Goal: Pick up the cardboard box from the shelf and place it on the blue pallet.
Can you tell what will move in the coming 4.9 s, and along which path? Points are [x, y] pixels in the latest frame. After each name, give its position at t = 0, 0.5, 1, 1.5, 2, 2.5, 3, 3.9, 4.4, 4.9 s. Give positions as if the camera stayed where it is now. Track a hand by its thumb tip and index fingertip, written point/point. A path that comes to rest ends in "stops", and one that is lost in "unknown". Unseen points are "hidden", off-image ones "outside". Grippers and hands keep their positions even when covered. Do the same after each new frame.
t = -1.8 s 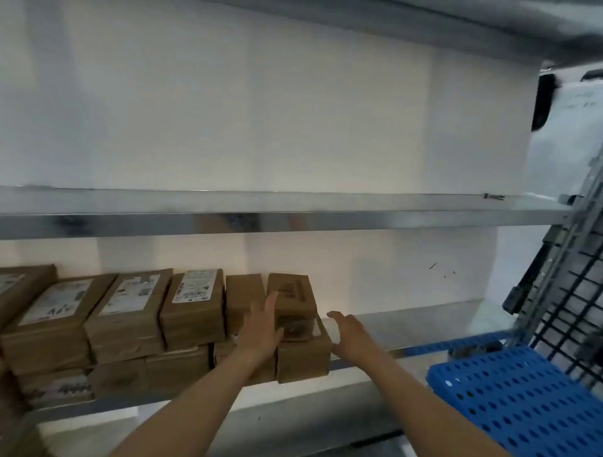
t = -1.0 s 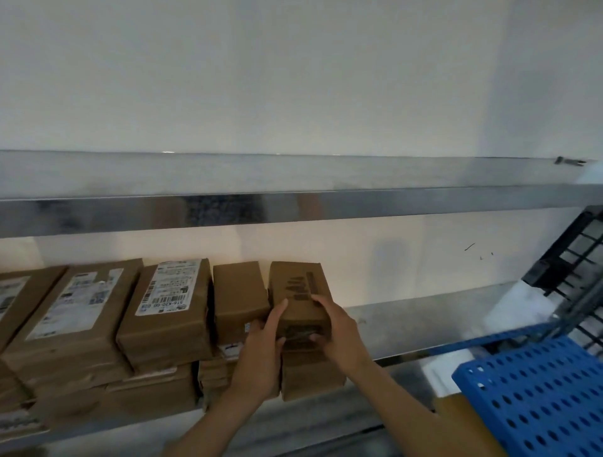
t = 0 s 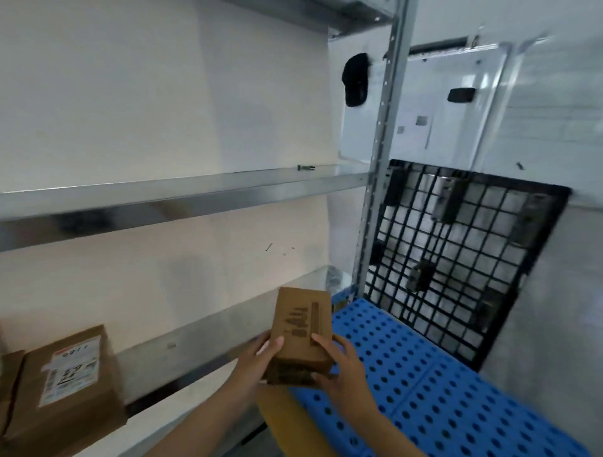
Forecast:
cardboard box with dark printed logo: [301, 335] [385, 342] [369, 309] [368, 316] [365, 308] stops
small plain cardboard box: outside outside outside outside outside outside outside outside outside [7, 350]
left hand: [285, 335]/[283, 335] [373, 328]/[367, 330] [354, 294]/[359, 297] [351, 298]/[351, 297] [343, 299]/[343, 291] [336, 327]/[332, 306] [241, 339]/[234, 314] outside outside [16, 371]/outside
right hand: [304, 367]/[305, 333] [390, 360]/[411, 333] [367, 314]/[385, 298] [362, 315]/[380, 300] [362, 312]/[375, 291] [382, 332]/[383, 304] [299, 327]/[299, 298] outside outside [1, 387]/[13, 325]

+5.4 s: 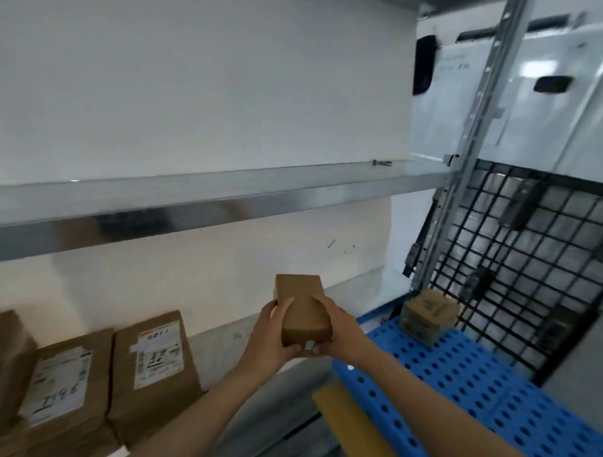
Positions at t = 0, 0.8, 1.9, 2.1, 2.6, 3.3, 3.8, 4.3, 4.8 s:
small plain cardboard box: [302, 312] [491, 345] [466, 340] stops
left hand: [305, 346]/[291, 295] [484, 370]/[485, 328] [442, 337]/[454, 318] [443, 336]/[456, 316] [446, 335]/[448, 303] [355, 361]/[343, 318] outside/[76, 391] outside outside
right hand: [303, 344]/[313, 292] [494, 373]/[506, 339] [465, 353]/[482, 339] [463, 351]/[483, 338] [488, 352]/[502, 326] [435, 367]/[432, 327] [263, 386]/[264, 335] outside/[11, 414] outside

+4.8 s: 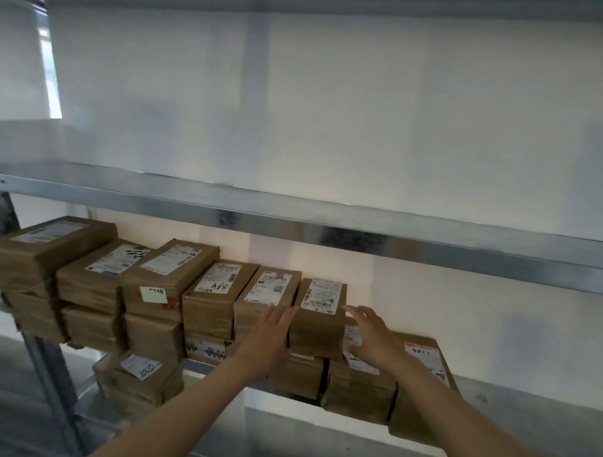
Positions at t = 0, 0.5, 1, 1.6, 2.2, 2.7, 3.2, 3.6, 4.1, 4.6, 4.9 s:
cardboard box with barcode label: [318, 316] [320, 313] [330, 312] [329, 313] [343, 329] [345, 330] [447, 386] outside outside outside outside
left hand: [286, 344]/[295, 300] [299, 330]/[301, 289] [324, 330]/[320, 284] [331, 332]/[320, 285] [333, 353]/[339, 300] [332, 351]/[336, 303] [437, 415]/[440, 346] outside outside outside outside
right hand: [346, 344]/[341, 301] [337, 336]/[335, 290] [349, 333]/[344, 285] [342, 341]/[344, 293] [343, 366]/[363, 316] [343, 366]/[365, 318] [445, 425]/[477, 374] outside unknown

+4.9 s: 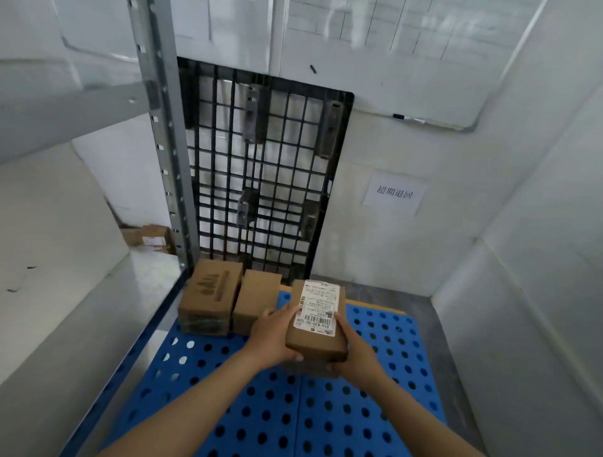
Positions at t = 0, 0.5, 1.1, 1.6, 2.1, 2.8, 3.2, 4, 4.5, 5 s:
cardboard box with barcode label: [318, 323] [307, 308] [305, 308] stops
left hand: [306, 355]/[303, 300] [296, 335]/[292, 287] [292, 333]/[289, 288] [281, 322]/[267, 281] [293, 373]/[262, 324] unknown
right hand: [326, 364]/[336, 309] [319, 341]/[324, 298] [322, 342]/[322, 293] [331, 324]/[327, 286] [347, 356]/[335, 304] outside unknown

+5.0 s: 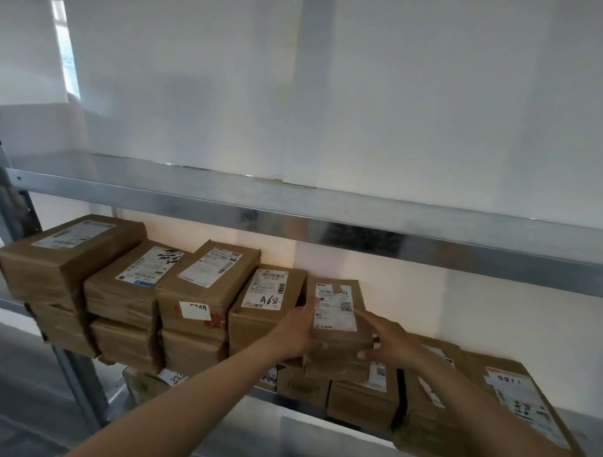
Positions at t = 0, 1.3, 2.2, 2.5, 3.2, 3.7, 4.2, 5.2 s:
cardboard box with torn QR label: [335, 326] [378, 369] outside hidden hidden hidden hidden hidden
left hand: [328, 345]/[327, 301] [351, 406]/[358, 336] outside unknown
right hand: [355, 354]/[351, 305] [358, 414]/[395, 355] outside unknown

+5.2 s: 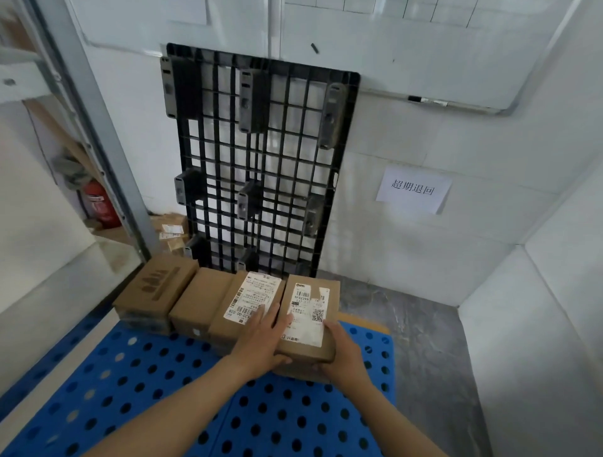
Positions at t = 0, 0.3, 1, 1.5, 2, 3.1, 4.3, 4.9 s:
left hand: [292, 355]/[290, 306] [290, 355]/[293, 308] [266, 369]/[261, 322] [153, 452]/[131, 397] outside unknown
right hand: [313, 362]/[324, 318] [314, 365]/[325, 322] [326, 356]/[317, 319] [234, 404]/[221, 359] outside unknown

